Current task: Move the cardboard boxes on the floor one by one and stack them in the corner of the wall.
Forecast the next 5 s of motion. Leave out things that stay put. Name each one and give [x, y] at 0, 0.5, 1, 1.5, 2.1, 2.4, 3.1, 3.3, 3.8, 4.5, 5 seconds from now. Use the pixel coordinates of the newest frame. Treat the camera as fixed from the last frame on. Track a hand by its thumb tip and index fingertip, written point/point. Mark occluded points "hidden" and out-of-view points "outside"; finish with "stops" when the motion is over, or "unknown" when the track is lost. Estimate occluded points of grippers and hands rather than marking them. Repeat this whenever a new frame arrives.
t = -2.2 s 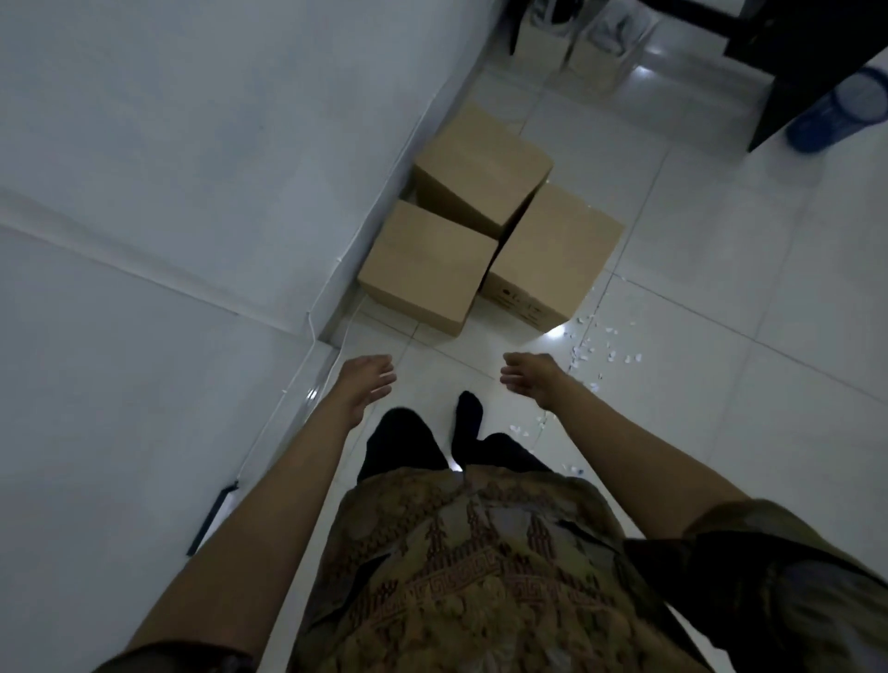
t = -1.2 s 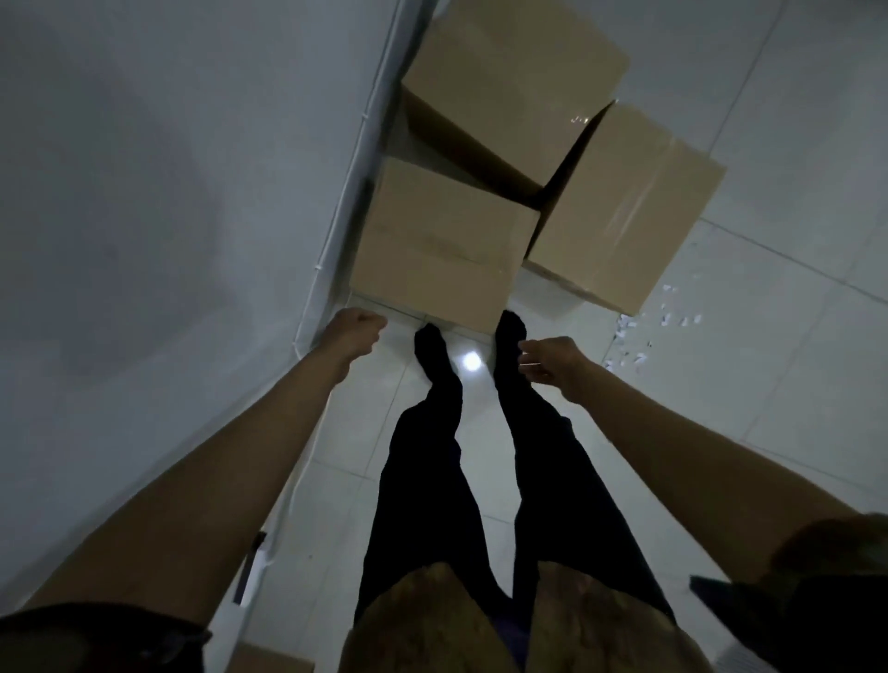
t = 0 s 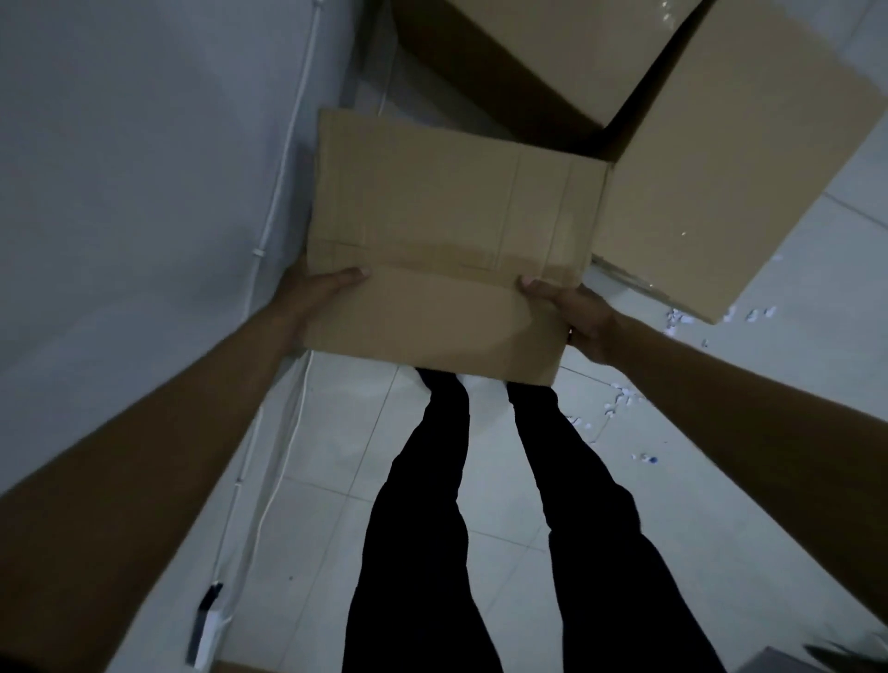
brown cardboard box: [451, 253] [485, 371] outside outside outside outside outside outside outside outside outside
left hand: [375, 264]/[347, 250] [321, 462]/[277, 395] outside unknown
right hand: [519, 281]/[520, 278] [698, 449]/[666, 384] unknown

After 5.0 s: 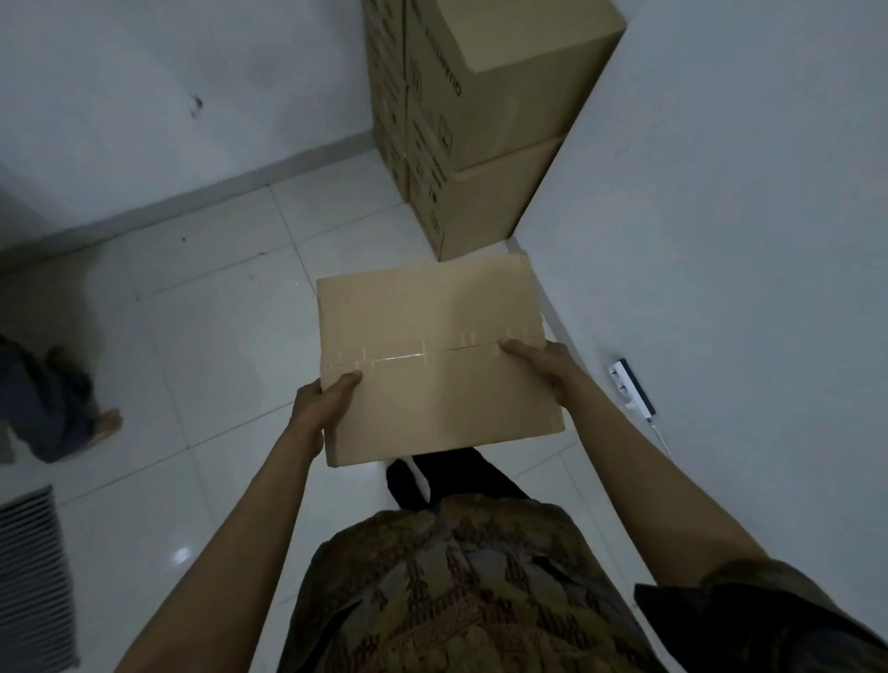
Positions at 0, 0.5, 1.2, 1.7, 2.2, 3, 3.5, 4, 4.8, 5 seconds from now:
brown cardboard box: [436, 357] [419, 279] [378, 215] [353, 134] outside outside outside outside outside outside
left hand: [358, 370]/[341, 379] [347, 244]/[324, 265] [273, 136]/[274, 150] [187, 57]/[214, 83] outside outside outside outside outside outside
right hand: [501, 339]/[515, 346] [479, 219]/[493, 242] [387, 106]/[429, 146] outside outside outside outside outside outside outside

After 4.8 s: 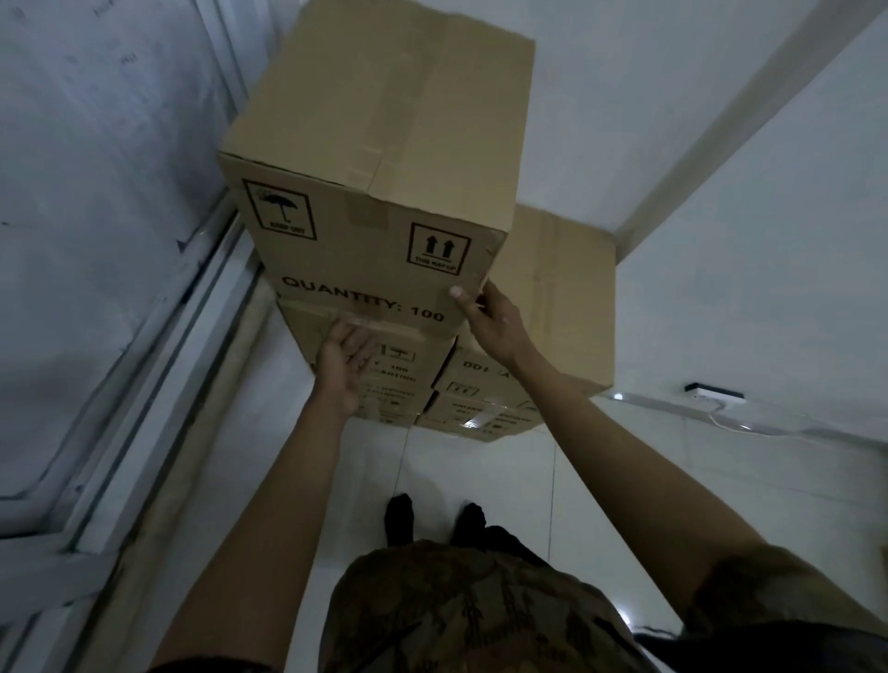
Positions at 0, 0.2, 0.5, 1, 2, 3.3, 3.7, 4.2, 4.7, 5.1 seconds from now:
left hand: [353, 315]/[370, 327] [384, 349]/[392, 351] [442, 368]/[446, 374] [598, 418]/[595, 422] [865, 503]/[852, 502] outside outside outside outside outside
right hand: [453, 289]/[461, 273] [472, 329]/[475, 331] [534, 365]/[526, 372] [690, 431]/[676, 429] outside outside outside outside outside outside

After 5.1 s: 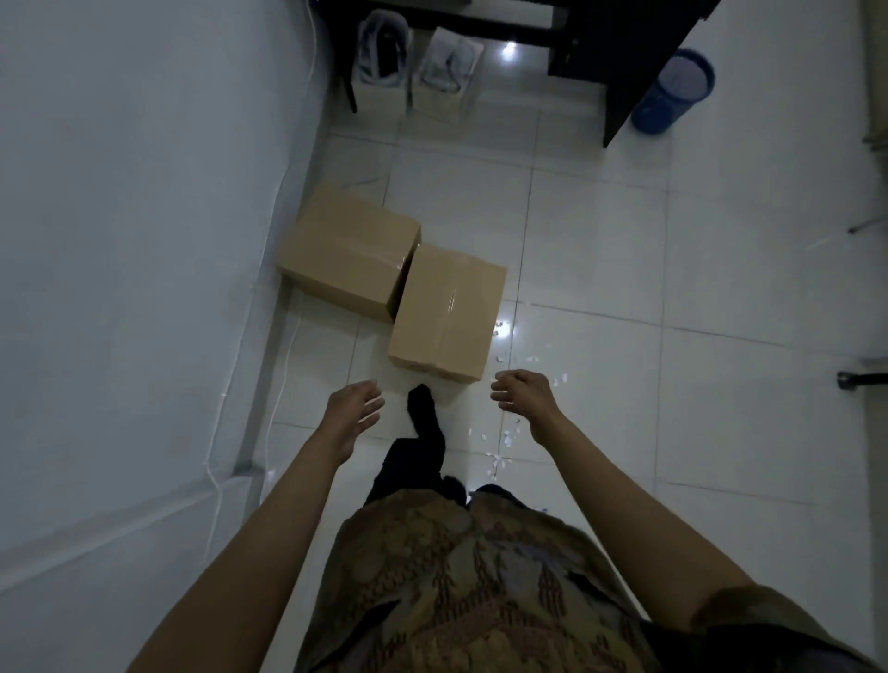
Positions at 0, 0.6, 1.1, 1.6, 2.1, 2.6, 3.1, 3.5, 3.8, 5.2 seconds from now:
brown cardboard box: [448, 312] [448, 312] [448, 312] [449, 307] [454, 315] [466, 317] [429, 296] [379, 310] [370, 334] outside
left hand: [376, 385]/[378, 387] [389, 319]/[391, 325] [412, 328]/[406, 338] [412, 333]/[386, 345] [414, 335]/[396, 343] [408, 338]/[390, 346] [355, 338]/[330, 353] [315, 384]/[285, 405] [337, 432]/[308, 458] outside
right hand: [500, 378]/[495, 382] [491, 298]/[486, 303] [487, 275]/[488, 275] [486, 277]/[505, 254] [492, 280]/[504, 269] [513, 263]/[531, 254] [484, 219]/[506, 205] [427, 227]/[450, 204] [398, 236]/[411, 207] outside

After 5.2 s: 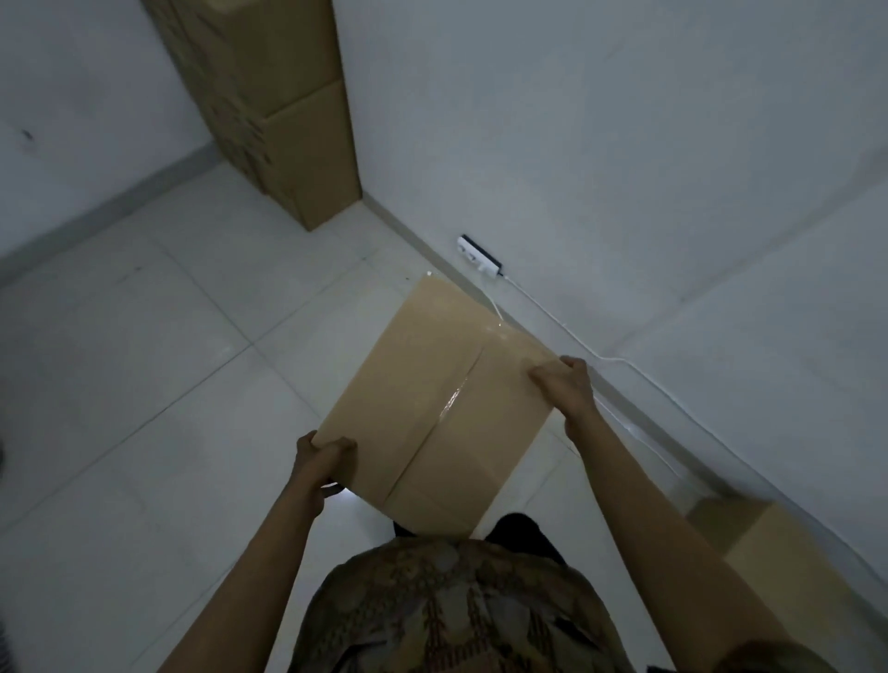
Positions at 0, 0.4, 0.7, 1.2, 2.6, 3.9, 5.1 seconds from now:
brown cardboard box: [440, 407] [360, 352] [313, 283] [262, 196] [70, 57] outside outside
left hand: [354, 442]/[324, 434] [285, 397]/[261, 398] [247, 332]/[226, 340] [205, 249]/[184, 262] [18, 97]/[7, 114] outside outside
right hand: [530, 365]/[559, 359] [445, 295]/[475, 285] [390, 230]/[418, 224] [336, 148]/[365, 147] [147, 34]/[189, 44] outside outside

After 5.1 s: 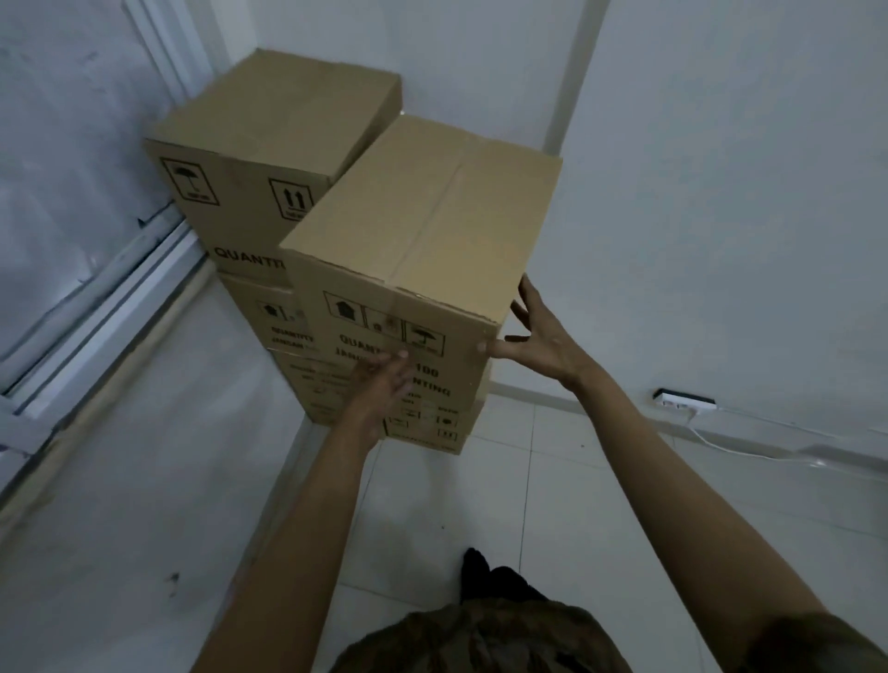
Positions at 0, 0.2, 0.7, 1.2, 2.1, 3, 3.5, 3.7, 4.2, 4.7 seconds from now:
brown cardboard box: [427, 250] [437, 230] [438, 210] [444, 183] [440, 188] [440, 188] hidden hidden hidden hidden
left hand: [406, 354]/[400, 359] [409, 333]/[407, 337] [390, 300]/[370, 291] [372, 265]/[365, 260] [503, 391]/[507, 389] [700, 425]/[704, 425] [824, 412]/[827, 413] [856, 419]/[859, 421] outside outside
right hand: [479, 344]/[516, 267] [513, 312]/[528, 252] [486, 309]/[508, 260] [485, 273]/[496, 272] [592, 431]/[593, 433] [782, 498]/[774, 500] [883, 499]/[874, 503] outside outside outside

